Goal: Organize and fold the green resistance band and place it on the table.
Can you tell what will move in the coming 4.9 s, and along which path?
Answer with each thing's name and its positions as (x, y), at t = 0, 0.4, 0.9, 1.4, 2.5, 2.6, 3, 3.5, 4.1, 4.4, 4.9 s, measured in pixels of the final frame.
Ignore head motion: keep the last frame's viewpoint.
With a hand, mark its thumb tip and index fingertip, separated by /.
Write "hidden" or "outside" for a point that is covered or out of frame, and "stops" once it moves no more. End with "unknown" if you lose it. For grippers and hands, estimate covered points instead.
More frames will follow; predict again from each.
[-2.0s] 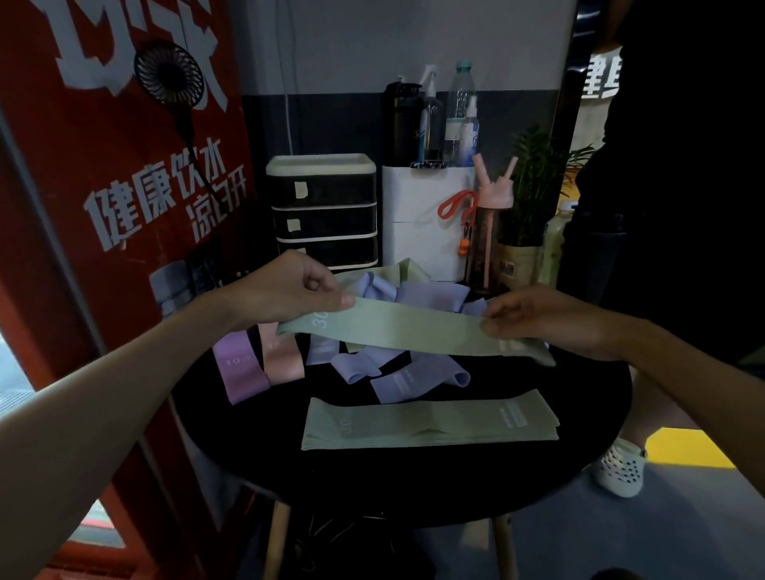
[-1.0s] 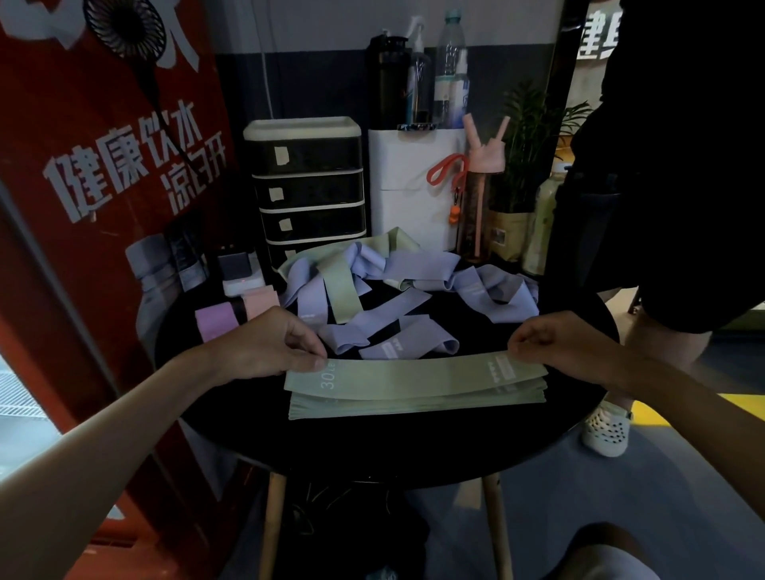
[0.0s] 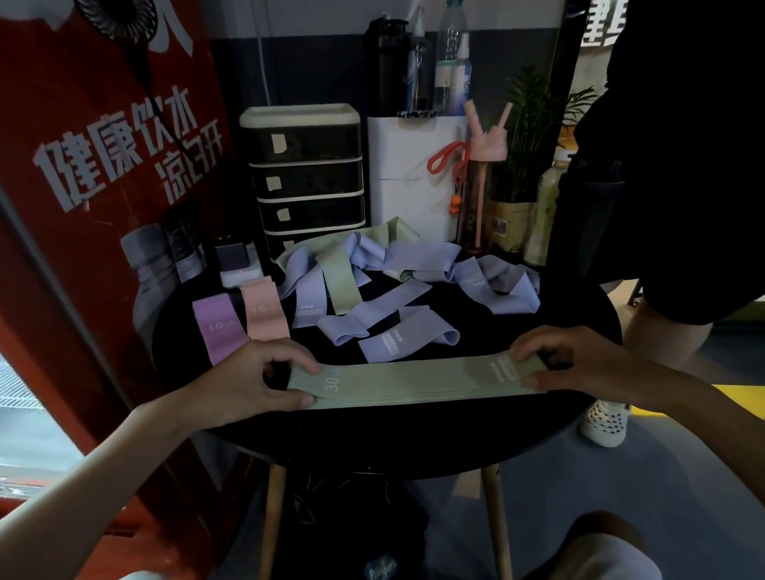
green 30 lb resistance band: (338, 277) (338, 277) (338, 277) (338, 277) (320, 259) (317, 248) (341, 212) (372, 224) (404, 229) (390, 190) (402, 299)
left hand: (317, 404)/(323, 372) (316, 412)/(320, 378) (316, 407)/(328, 358) (375, 385)/(378, 390) (284, 329)/(302, 342) (289, 304)/(301, 312) (344, 220)/(338, 200) (389, 179)/(395, 185) (383, 110)/(388, 122) (335, 110)/(339, 112) (285, 255)/(272, 257)
right hand: (526, 381)/(513, 363) (527, 396)/(512, 368) (512, 384)/(502, 355) (430, 382)/(423, 377) (349, 277)/(351, 287) (346, 255)/(343, 262) (361, 153)/(357, 166) (420, 112)/(414, 132) (405, 158)/(397, 174) (411, 236)/(406, 220) (505, 300)/(498, 295)

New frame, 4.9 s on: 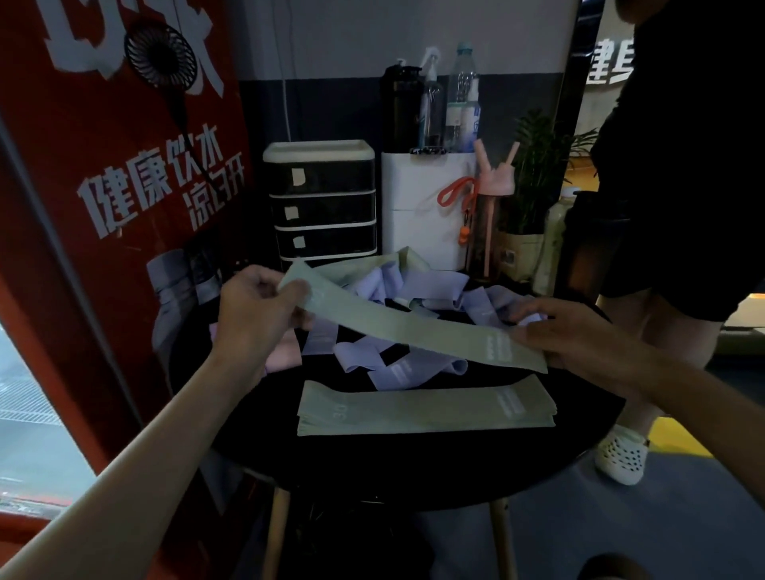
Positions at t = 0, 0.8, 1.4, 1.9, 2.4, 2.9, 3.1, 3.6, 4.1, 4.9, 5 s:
green 30 lb resistance band: (412, 330) (429, 407) (426, 407) (426, 408) stops
green 30 lb resistance band: (414, 259) (414, 259) (414, 259) (414, 259) (414, 259) (414, 259) (414, 259) (414, 259) (414, 259) (415, 250) (416, 241)
left hand: (302, 284)/(290, 286) (333, 388)/(334, 388) (339, 424)/(338, 394) (329, 432)/(331, 402) (329, 430)/(332, 395) (324, 430)/(327, 393) (317, 426)/(323, 388) (354, 370)/(355, 361) (404, 357)/(398, 331) (403, 331)/(395, 322) (400, 288)/(398, 288)
right hand: (513, 332)/(506, 327) (515, 374)/(524, 381) (520, 416)/(511, 392) (522, 424)/(513, 392) (520, 423)/(511, 390) (518, 416)/(500, 382) (516, 418)/(496, 385) (503, 407)/(499, 397) (447, 283)/(449, 291) (424, 230)/(423, 231) (429, 214)/(427, 215)

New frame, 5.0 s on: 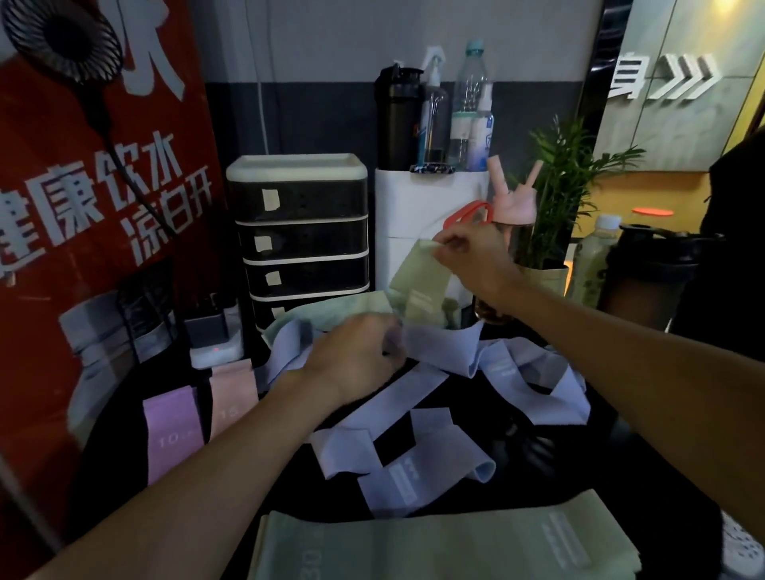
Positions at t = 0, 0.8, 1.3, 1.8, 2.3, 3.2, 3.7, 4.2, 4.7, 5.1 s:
green 30 lb resistance band: (421, 285) (413, 338) (432, 352) (460, 455) (451, 453) (466, 371) (453, 327) (411, 304) (415, 346) (441, 420)
left hand: (401, 350)/(398, 349) (428, 172)/(425, 172) (399, 274)/(409, 269) (423, 368)/(401, 387) (401, 378)/(400, 388) (466, 218)/(470, 210) (420, 143)/(408, 125) (388, 129)/(375, 115) (283, 205)/(268, 198) (257, 337)/(274, 338)
right hand: (436, 250)/(435, 251) (456, 138)/(443, 141) (471, 217)/(459, 212) (507, 374)/(492, 364) (502, 414)/(492, 403) (469, 288)/(485, 323) (456, 292)/(455, 293) (420, 366)/(421, 339) (494, 412)/(496, 427) (591, 413)/(609, 418)

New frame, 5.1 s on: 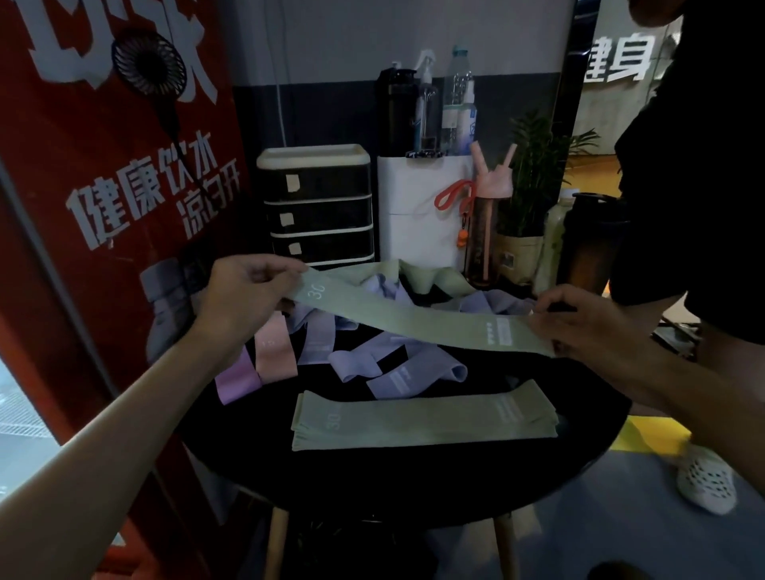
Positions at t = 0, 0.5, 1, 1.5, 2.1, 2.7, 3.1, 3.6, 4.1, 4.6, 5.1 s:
green 30 lb resistance band: (421, 325) (427, 399) (426, 417) (425, 419) (422, 417) (418, 422) (426, 423) stops
green 30 lb resistance band: (433, 279) (433, 279) (433, 279) (433, 279) (433, 279) (433, 279) (433, 279) (433, 279) (432, 269) (436, 262) (436, 238)
left hand: (294, 270)/(306, 269) (310, 365)/(323, 372) (315, 395)/(325, 401) (327, 441)/(335, 407) (322, 447)/(325, 415) (389, 420)/(393, 418) (411, 353)/(414, 349) (425, 343)/(420, 322) (423, 342)/(419, 319) (423, 344)/(420, 320) (431, 245)/(424, 230)
right hand: (524, 318)/(534, 318) (529, 363)/(532, 366) (526, 378)/(531, 385) (522, 420)/(510, 397) (522, 427)/(511, 401) (447, 415)/(437, 407) (444, 420)/(438, 413) (463, 288)/(473, 296) (464, 297)/(473, 289) (472, 262)/(468, 255) (446, 210)/(445, 206)

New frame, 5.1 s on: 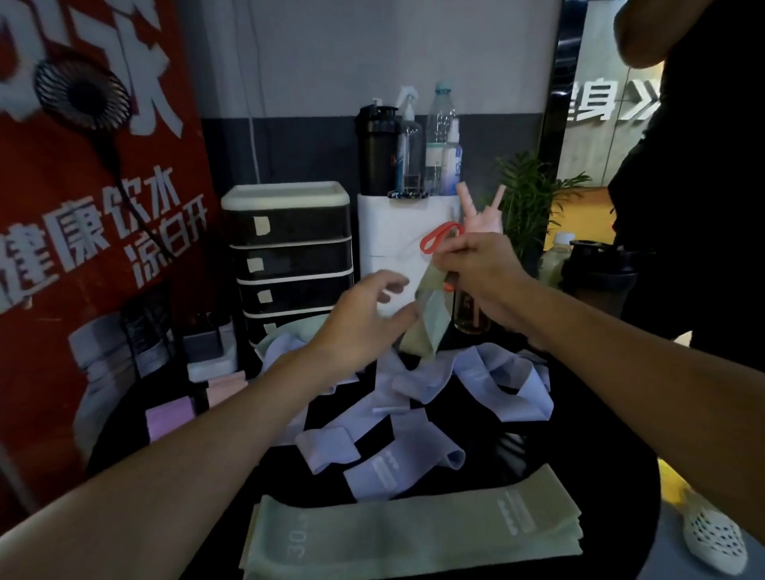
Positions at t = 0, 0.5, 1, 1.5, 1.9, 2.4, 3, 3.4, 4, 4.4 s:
green 30 lb resistance band: (427, 313) (400, 309) (399, 317) (399, 321) (416, 362) (412, 417) (417, 500) (416, 504) (415, 512) (415, 512)
left hand: (418, 305)/(410, 286) (375, 226)/(388, 224) (388, 228)/(390, 224) (397, 314)/(403, 313) (381, 387)/(390, 360) (299, 449)/(300, 430) (299, 488)/(295, 492) (301, 503)/(301, 507) (301, 572)/(305, 532) (295, 576)/(303, 539)
right hand: (434, 262)/(433, 258) (411, 241)/(408, 233) (414, 203)/(410, 197) (455, 197)/(452, 198) (509, 257)/(504, 261) (545, 381)/(547, 359) (539, 460)/(538, 448) (537, 473)/(536, 463) (521, 557)/(506, 502) (523, 554)/(515, 511)

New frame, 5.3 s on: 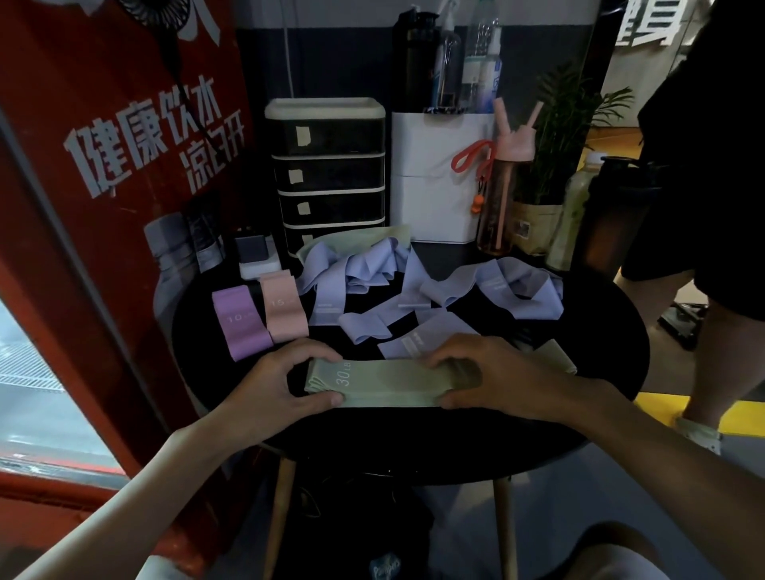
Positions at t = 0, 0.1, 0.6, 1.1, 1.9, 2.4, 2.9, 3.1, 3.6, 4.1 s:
green 30 lb resistance band: (355, 239) (355, 239) (355, 239) (355, 239) (354, 234) (389, 183) (424, 198) (415, 199) (421, 197) (414, 236)
left hand: (343, 400)/(344, 360) (344, 400)/(344, 361) (347, 402)/(344, 372) (374, 304)/(372, 267) (380, 311)/(376, 272) (398, 151)/(403, 138) (389, 91)/(405, 100) (400, 75)/(409, 80) (381, 64)/(387, 69) (310, 141)/(316, 143)
right hand: (437, 402)/(422, 362) (427, 398)/(420, 358) (408, 374)/(401, 363) (415, 258)/(414, 263) (406, 207)/(401, 207) (405, 126)/(406, 126) (424, 112)/(428, 98) (429, 110)/(431, 123) (417, 159)/(410, 162) (477, 258)/(459, 246)

